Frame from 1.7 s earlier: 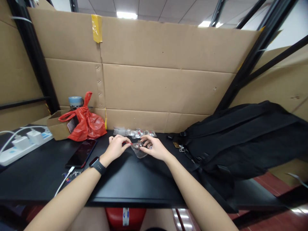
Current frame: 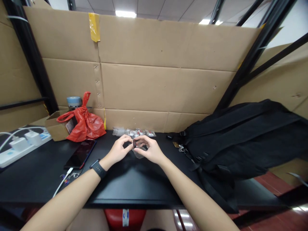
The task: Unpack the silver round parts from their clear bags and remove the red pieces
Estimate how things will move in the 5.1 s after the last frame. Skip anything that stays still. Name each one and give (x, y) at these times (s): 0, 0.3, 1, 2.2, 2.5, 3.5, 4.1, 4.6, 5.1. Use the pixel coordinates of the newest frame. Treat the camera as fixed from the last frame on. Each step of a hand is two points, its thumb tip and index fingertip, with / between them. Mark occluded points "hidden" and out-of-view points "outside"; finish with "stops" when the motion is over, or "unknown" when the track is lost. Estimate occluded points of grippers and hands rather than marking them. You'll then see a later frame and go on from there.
clear plastic bag with silver parts: (138, 155) (138, 155) (138, 155) (140, 145) (140, 146) (140, 150) (148, 139) (152, 136) (150, 135)
silver round disc: (135, 144) (137, 144) (138, 146) (128, 160) stops
small red plastic piece: (133, 144) (136, 144) hidden hidden hidden hidden (129, 158) stops
left hand: (134, 144)/(135, 145) (134, 143)/(134, 145) (138, 146)/(139, 145) (134, 151)/(136, 150) (134, 153)/(136, 148) (137, 152)/(139, 154) (135, 146)/(137, 145) (126, 145)/(126, 146) (115, 145)/(119, 137)
right hand: (135, 150)/(135, 140) (138, 142)/(136, 146) (139, 143)/(140, 146) (144, 147)/(143, 144) (143, 146)/(140, 140) (141, 146)/(142, 149) (150, 139)/(150, 139) (151, 142)/(151, 139) (151, 150)/(150, 142)

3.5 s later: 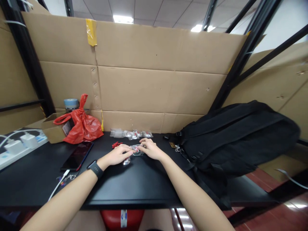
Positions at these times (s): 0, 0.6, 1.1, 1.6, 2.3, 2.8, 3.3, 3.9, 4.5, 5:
clear plastic bag with silver parts: (136, 150) (143, 140) (148, 137) stops
silver round disc: hidden (147, 147) (147, 147) (147, 147) (147, 143) (133, 145) stops
small red plastic piece: hidden hidden hidden hidden (126, 144) (131, 144) (130, 143) (130, 144) (132, 145) (135, 149)
left hand: (134, 152)/(136, 155) (132, 147)/(134, 146) (123, 146)/(123, 147) (112, 146)/(116, 138) (128, 146)/(127, 147) (131, 144)/(132, 145) (131, 145)/(132, 146) (131, 145)/(132, 146) (131, 145)/(131, 146) (134, 148)/(135, 144)
right hand: (138, 147)/(139, 150) (147, 140)/(147, 140) (148, 143)/(149, 140) (148, 151)/(147, 143) (144, 147)/(144, 140) (132, 151)/(133, 139) (131, 151)/(133, 139) (131, 152)/(133, 141) (134, 142)/(133, 147) (134, 145)/(136, 148)

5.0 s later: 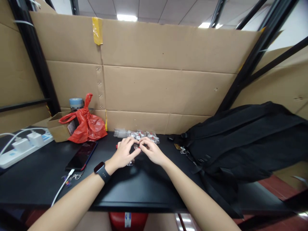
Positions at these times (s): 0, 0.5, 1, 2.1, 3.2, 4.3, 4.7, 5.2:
silver round disc: (130, 163) (130, 161) (137, 152) (140, 147) (150, 141) hidden hidden hidden
small red plastic piece: (132, 157) (133, 154) (135, 152) (137, 147) (144, 144) hidden hidden hidden
silver round disc: (137, 147) (142, 156) (141, 151) (142, 147) (152, 142) hidden hidden hidden
left hand: (139, 149)/(139, 145) (132, 161)/(131, 162) (134, 151)/(135, 152) (128, 142)/(127, 141) (137, 159)/(138, 159) (136, 168)/(141, 160) (136, 170)/(142, 162) (129, 156)/(134, 154)
right hand: (139, 146)/(140, 149) (144, 158)/(144, 155) (143, 152)/(144, 154) (139, 153)/(136, 145) (147, 148)/(145, 137) (143, 156)/(140, 151) (140, 151)/(138, 145) (144, 150)/(140, 149)

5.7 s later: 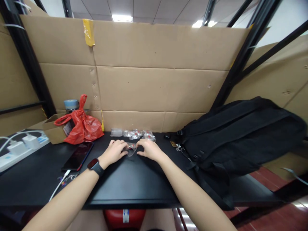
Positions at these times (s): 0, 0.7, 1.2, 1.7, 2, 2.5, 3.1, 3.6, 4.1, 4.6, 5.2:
small clear plastic bag: (131, 150) (132, 148) (133, 150) (132, 149) (143, 138) (146, 137) hidden hidden hidden hidden hidden
silver round disc: hidden hidden hidden hidden (147, 148) (147, 148) (148, 143) (140, 143) (130, 145) (131, 144) (132, 152)
left hand: (127, 152)/(128, 150) (127, 148)/(125, 153) (130, 153)/(128, 150) (126, 151)/(129, 143) (121, 144)/(122, 136) (116, 146)/(115, 145) (119, 144)/(119, 144) (128, 146)/(130, 144) (130, 145)/(130, 147) stops
right hand: (138, 152)/(137, 149) (139, 150)/(140, 153) (136, 154)/(133, 149) (136, 152)/(134, 144) (145, 142)/(144, 137) (145, 145)/(146, 141) (145, 146)/(145, 140) (138, 147)/(137, 140) (130, 151)/(130, 142) (130, 147)/(133, 146) (134, 147)/(135, 150)

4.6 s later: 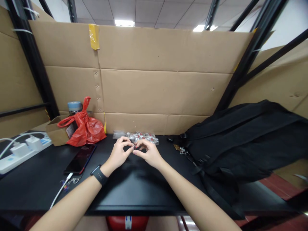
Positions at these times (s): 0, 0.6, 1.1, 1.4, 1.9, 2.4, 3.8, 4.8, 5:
silver round disc: (135, 147) (136, 155) (141, 158) stops
small red plastic piece: (133, 147) (136, 150) (142, 155) (142, 155) (142, 155) (142, 155) hidden hidden hidden
silver round disc: hidden hidden (150, 150) (150, 149) (150, 150) (145, 143) (134, 147) stops
small red plastic piece: hidden hidden hidden (121, 149) (125, 145) (131, 147) (133, 147) (133, 146) (135, 146)
left hand: (134, 148)/(134, 149) (136, 149)/(136, 150) (119, 146)/(120, 144) (120, 149)/(120, 149) (123, 145)/(123, 146) (130, 146)/(130, 148) (133, 148)/(134, 149) stops
right hand: (134, 151)/(137, 149) (138, 150)/(138, 154) (150, 152)/(150, 148) (150, 155)/(149, 149) (148, 155)/(148, 147) (144, 149)/(144, 142) (132, 153)/(136, 146) (134, 151)/(137, 147) (137, 145)/(136, 147)

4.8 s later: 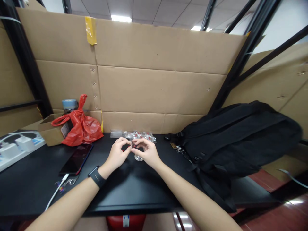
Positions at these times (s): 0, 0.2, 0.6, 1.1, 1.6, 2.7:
silver round disc: (139, 158) (139, 158) (139, 158) (139, 158) (139, 155) (141, 146)
left hand: (132, 147)/(133, 147) (133, 146)/(133, 147) (133, 147)/(133, 148) (135, 151)/(137, 148) (129, 147)/(131, 149) (121, 140)/(122, 141)
right hand: (132, 150)/(135, 147) (135, 145)/(134, 147) (135, 146)/(134, 151) (135, 149)/(136, 153) (141, 154)/(141, 155) (135, 152)/(135, 143)

